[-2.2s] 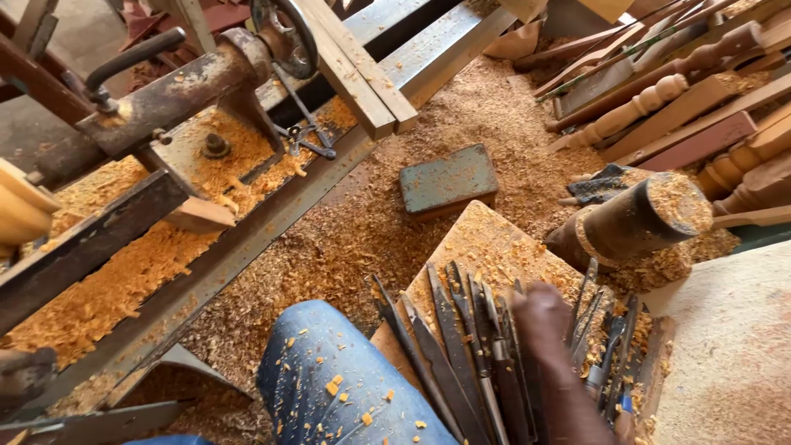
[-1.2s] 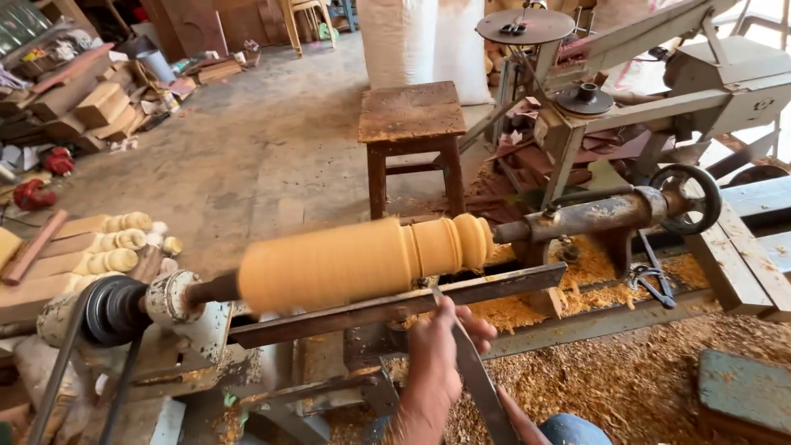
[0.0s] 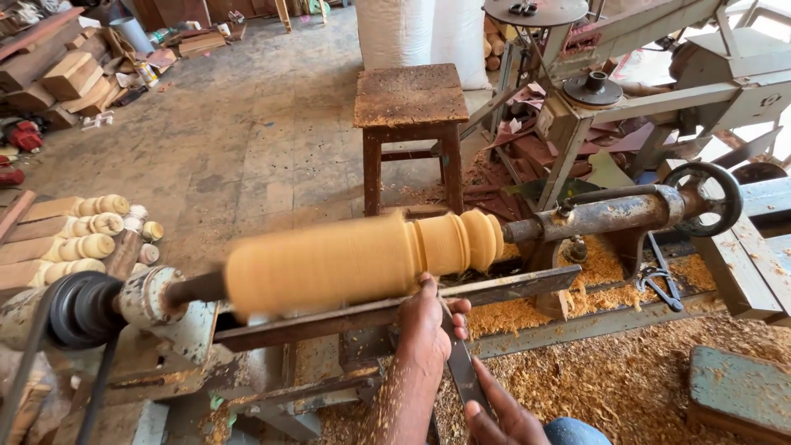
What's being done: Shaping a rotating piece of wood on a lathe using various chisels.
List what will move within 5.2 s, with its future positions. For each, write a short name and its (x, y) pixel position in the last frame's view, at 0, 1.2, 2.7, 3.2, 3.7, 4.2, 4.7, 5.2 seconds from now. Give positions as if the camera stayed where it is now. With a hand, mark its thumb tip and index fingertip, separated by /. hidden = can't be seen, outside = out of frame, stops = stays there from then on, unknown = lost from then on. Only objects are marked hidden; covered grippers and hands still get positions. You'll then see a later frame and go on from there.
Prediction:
flat steel chisel: (462, 368) (468, 368) (481, 383) (474, 360) (451, 362) (470, 361) (477, 362) (474, 351)
left hand: (424, 275)/(440, 283) (430, 277)/(441, 286) (431, 282)/(458, 299) (426, 274)/(454, 288) (435, 277)/(459, 300) (426, 272)/(439, 282) (423, 274)/(447, 289) (421, 268)/(439, 277)
right hand: (471, 403)/(475, 364) (474, 401)/(478, 363) (502, 394)/(474, 362) (480, 387)/(472, 344) (454, 388)/(463, 341) (466, 382)/(462, 336) (476, 382)/(467, 341) (482, 377)/(470, 338)

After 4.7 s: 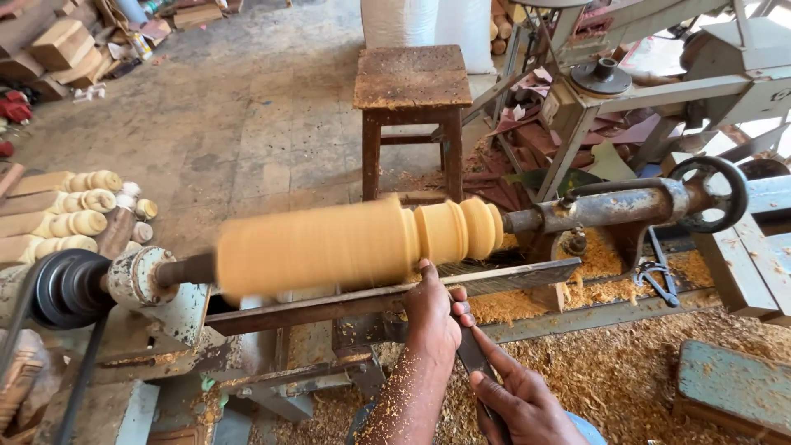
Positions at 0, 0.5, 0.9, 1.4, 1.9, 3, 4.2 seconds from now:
flat steel chisel: (471, 354) (468, 342) (456, 340) (470, 335) (452, 335) (462, 331) (464, 330)
right hand: (469, 375)/(461, 333) (475, 370)/(465, 329) (459, 366)/(462, 319) (478, 355)/(466, 318) (450, 347)/(461, 307) (481, 364)/(466, 323) (481, 365)/(476, 322)

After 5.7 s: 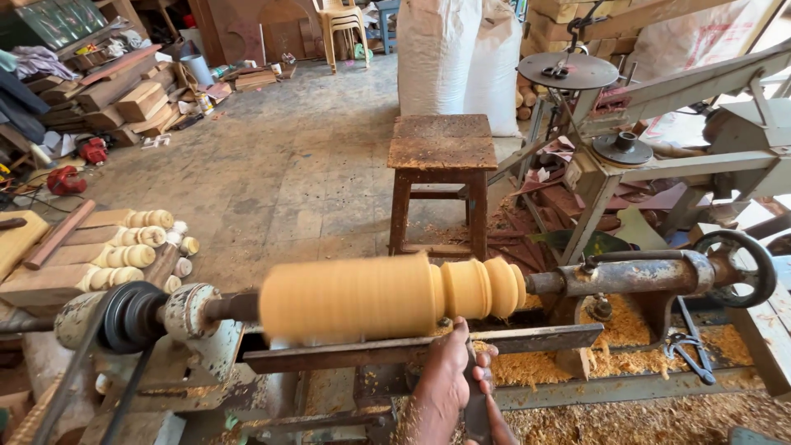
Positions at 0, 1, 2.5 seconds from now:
flat steel chisel: (476, 405) (480, 402) (495, 411)
right hand: outside/(454, 410) (482, 429)/(494, 386) outside/(491, 390)

